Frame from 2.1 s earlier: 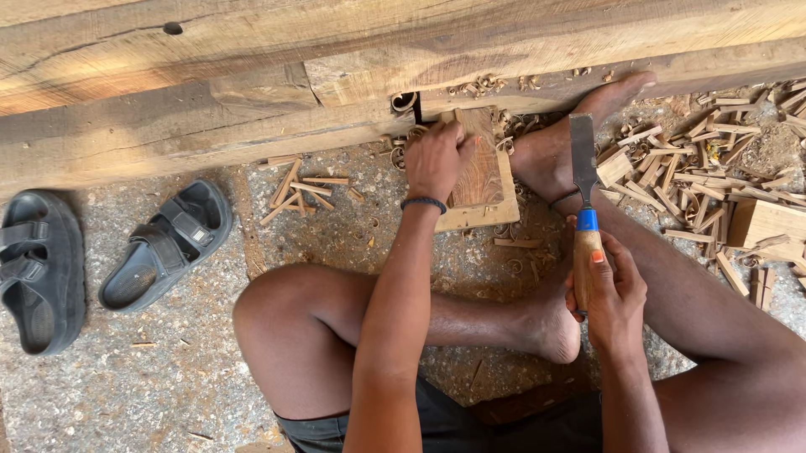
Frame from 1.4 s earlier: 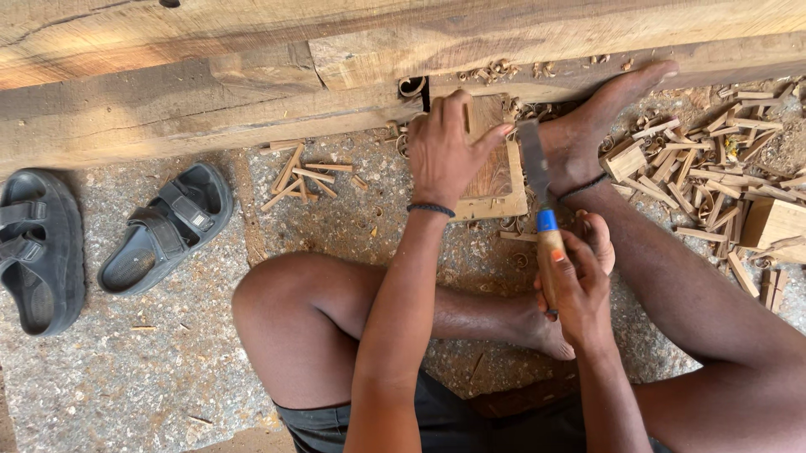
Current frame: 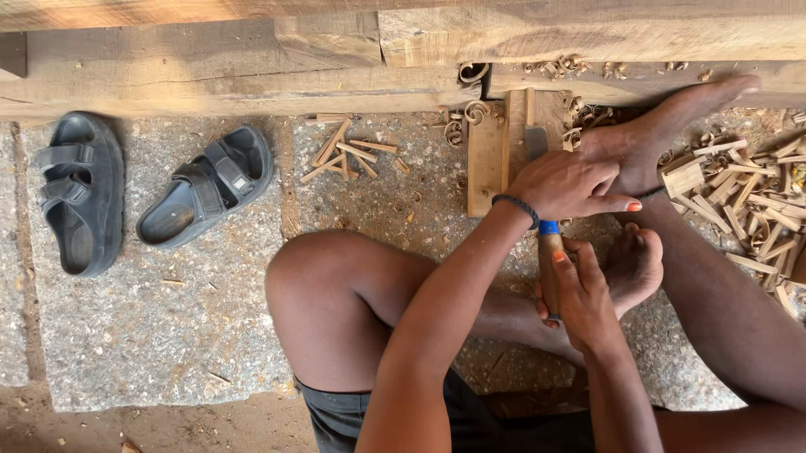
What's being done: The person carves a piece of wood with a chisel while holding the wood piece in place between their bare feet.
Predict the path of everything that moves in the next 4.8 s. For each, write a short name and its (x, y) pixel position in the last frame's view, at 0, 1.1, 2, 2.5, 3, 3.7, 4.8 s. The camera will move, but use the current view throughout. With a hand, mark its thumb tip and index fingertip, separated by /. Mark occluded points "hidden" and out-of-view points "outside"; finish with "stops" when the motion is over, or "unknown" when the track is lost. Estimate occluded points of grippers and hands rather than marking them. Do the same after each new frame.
chisel with blue collar and wooden handle: (548, 226) (538, 189) (597, 230) (573, 242) (580, 233) (555, 231) (546, 228)
left hand: (629, 211)/(587, 195) (623, 178)/(574, 163) (535, 147)/(521, 102) (524, 133)/(504, 108) (546, 119)/(523, 82) (628, 203)/(597, 192) (612, 180)/(590, 180)
right hand: (560, 253)/(551, 245) (545, 213)/(539, 211) (602, 259)/(588, 256) (579, 274)/(570, 271) (593, 265)/(578, 260) (571, 259)/(558, 259) (558, 257)/(548, 262)

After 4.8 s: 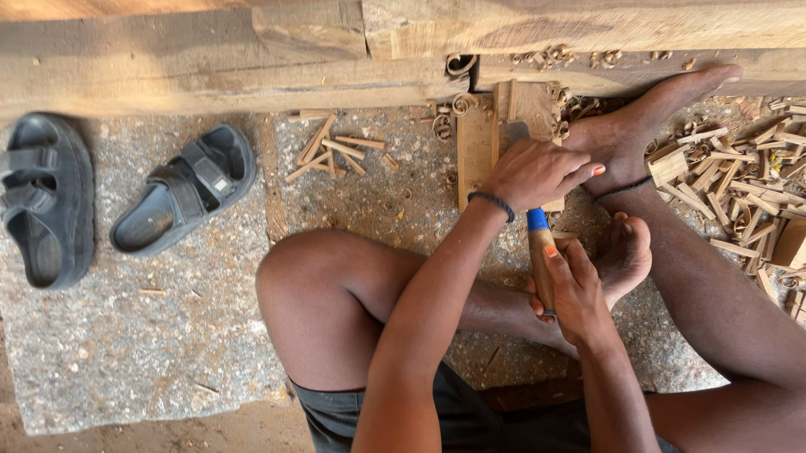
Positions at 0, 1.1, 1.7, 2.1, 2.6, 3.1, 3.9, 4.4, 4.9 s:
chisel with blue collar and wooden handle: (536, 219) (532, 183) (549, 227) (541, 222) (544, 221) (539, 214) (530, 178) (529, 183) (541, 199)
left hand: (600, 170)/(577, 172) (605, 142)/(578, 137) (625, 209)/(588, 201) (613, 194)/(576, 193) (620, 191)/(590, 186) (613, 171)/(575, 175) (610, 132)/(572, 131) (606, 132)/(576, 129) (615, 152)/(584, 152)
right hand: (550, 247)/(540, 252) (542, 208)/(532, 214) (564, 257)/(558, 264) (554, 251)/(546, 257) (558, 248)/(551, 255) (550, 241)/(545, 249) (528, 195)/(530, 211) (535, 200)/(529, 208) (543, 215)/(539, 226)

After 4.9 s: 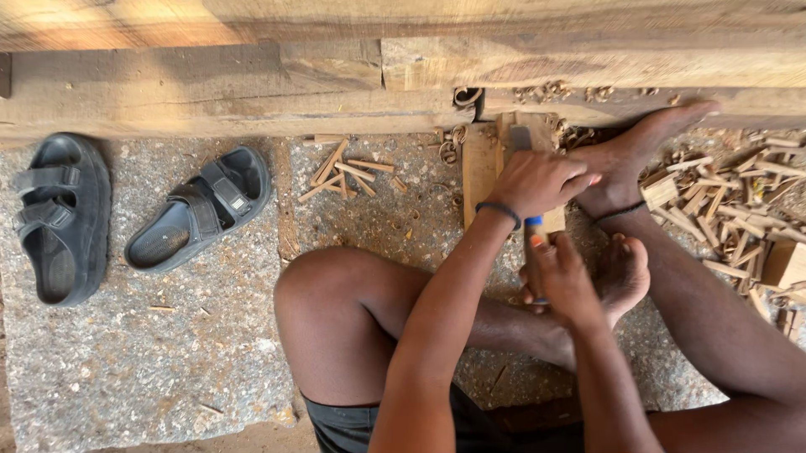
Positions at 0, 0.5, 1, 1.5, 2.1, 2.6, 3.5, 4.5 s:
chisel with blue collar and wooden handle: (534, 221) (524, 206) (597, 201) (589, 247) (571, 247) (544, 242) (533, 226) (519, 203)
left hand: (598, 178)/(571, 179) (580, 163)/(561, 166) (530, 178)/(520, 166) (506, 160)/(495, 139) (524, 150)/(501, 111) (615, 215)/(579, 212) (598, 195)/(560, 195) (581, 165)/(557, 159)
right hand: (537, 235)/(534, 246) (528, 223)/(526, 236) (588, 234)/(581, 244) (580, 274)/(581, 275) (581, 280)/(583, 249) (564, 271)/(559, 240) (545, 255)/(541, 226) (537, 222)/(535, 196)

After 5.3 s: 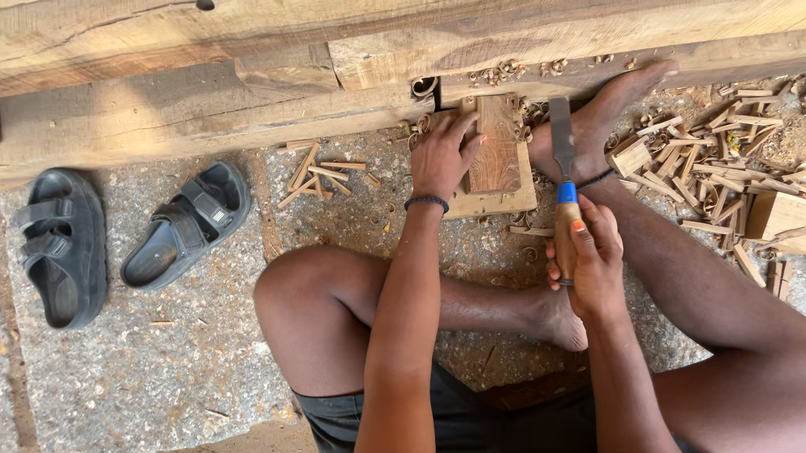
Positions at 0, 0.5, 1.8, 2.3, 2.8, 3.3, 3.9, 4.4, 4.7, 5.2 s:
chisel with blue collar and wooden handle: (567, 193) (560, 203) (516, 218) (506, 209) (500, 192) (498, 179) (515, 212) (504, 185) (547, 173) (578, 207)
left hand: (482, 134)/(473, 111) (481, 130)/(468, 117) (578, 181)/(560, 164) (570, 169)/(541, 174) (565, 157)/(531, 161) (561, 137)/(537, 129) (570, 176)/(549, 171) (558, 132)/(538, 134) (508, 124)/(506, 108) (493, 141)/(476, 116)
right hand: (578, 218)/(573, 196) (570, 231)/(571, 206) (535, 240)/(530, 217) (520, 235)/(517, 211) (507, 209)/(504, 186) (514, 202)/(509, 178) (530, 233)/(527, 210) (517, 204)/(515, 178) (554, 198)/(554, 177) (583, 235)/(581, 214)

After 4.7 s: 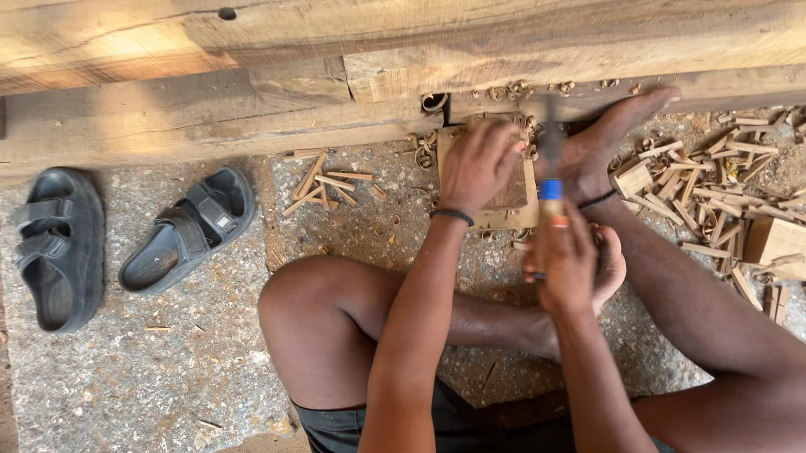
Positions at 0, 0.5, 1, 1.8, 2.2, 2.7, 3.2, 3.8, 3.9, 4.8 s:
chisel with blue collar and wooden handle: (550, 190) (580, 224) (543, 231) (511, 218) (505, 199) (571, 220) (538, 233) (523, 233) (522, 233) (509, 221)
left hand: (512, 142)/(510, 127) (496, 158)/(481, 133) (524, 152)/(498, 109) (573, 185)/(539, 180) (557, 151)/(540, 145) (494, 161)/(479, 130) (486, 153)/(467, 135) (567, 194)/(558, 158) (576, 205)/(567, 171) (558, 176)/(539, 181)
right hand: (557, 215)/(557, 194) (585, 252)/(583, 231) (559, 258)/(553, 236) (526, 239)/(520, 221) (520, 224)/(514, 204) (580, 248)/(571, 230) (551, 260)/(548, 240) (541, 258)/(536, 240) (539, 256)/(533, 240) (523, 245)/(519, 229)

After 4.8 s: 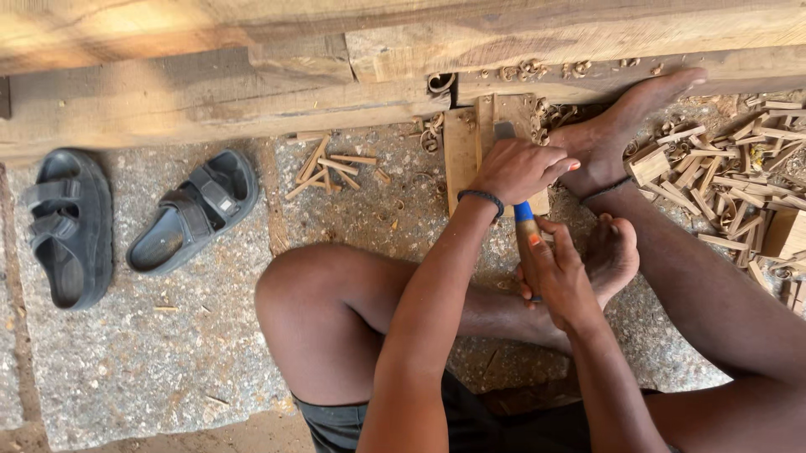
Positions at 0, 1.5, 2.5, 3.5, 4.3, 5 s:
chisel with blue collar and wooden handle: (523, 211) (730, 199) outside outside outside outside
short wooden stick: hidden hidden hidden hidden (754, 196) (783, 169)
left hand: (578, 164)/(556, 168) (500, 131)/(477, 124) (416, 109)/(423, 100) (703, 178)/(692, 160) (739, 182)/(742, 167) (742, 177)/(740, 170)
right hand: (537, 239)/(533, 221) (726, 240)/(714, 225) outside outside outside outside

